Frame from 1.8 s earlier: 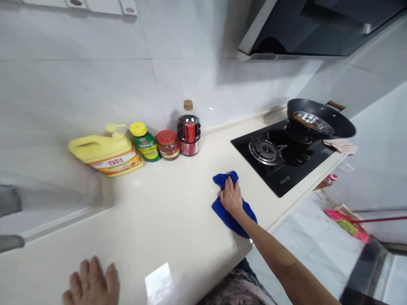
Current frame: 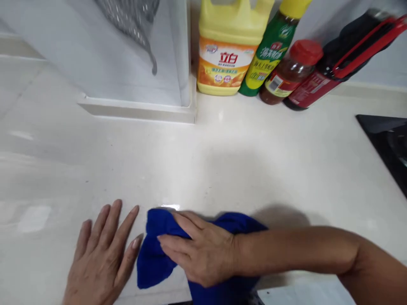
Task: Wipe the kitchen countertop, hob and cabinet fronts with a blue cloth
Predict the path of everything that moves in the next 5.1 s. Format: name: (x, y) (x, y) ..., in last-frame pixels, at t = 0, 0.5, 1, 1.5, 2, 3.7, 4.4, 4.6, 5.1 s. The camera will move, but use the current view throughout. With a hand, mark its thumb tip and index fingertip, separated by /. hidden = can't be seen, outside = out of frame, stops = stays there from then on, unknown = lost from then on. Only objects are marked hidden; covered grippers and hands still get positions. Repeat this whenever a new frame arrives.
blue cleaning cloth: (194, 250) (257, 181) (301, 231) (189, 242) (98, 274) (209, 155) (211, 256) (229, 213) (162, 162)
left hand: (135, 244)/(136, 212) (137, 243)/(133, 211) (46, 274)/(48, 237) outside outside unknown
right hand: (178, 266)/(161, 243) (246, 166)/(242, 151) (294, 221)/(296, 203) (166, 246)/(176, 213) outside/(44, 284) (190, 142)/(205, 126) (184, 259)/(169, 234) (204, 207)/(199, 183) (130, 154)/(143, 134)

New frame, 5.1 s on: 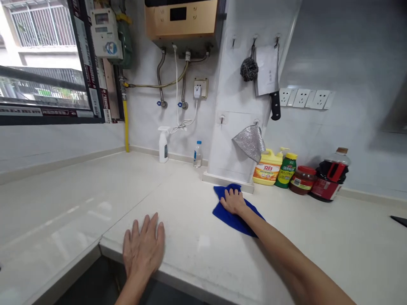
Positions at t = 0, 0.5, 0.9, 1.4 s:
blue cleaning cloth: (236, 211) (198, 205) (174, 229) (214, 256)
left hand: (158, 227)/(154, 216) (156, 227)/(153, 214) (152, 225)/(144, 214) (167, 251)/(174, 232)
right hand: (222, 198)/(227, 191) (183, 195)/(191, 188) (148, 237)/(145, 220) (219, 240)/(208, 223)

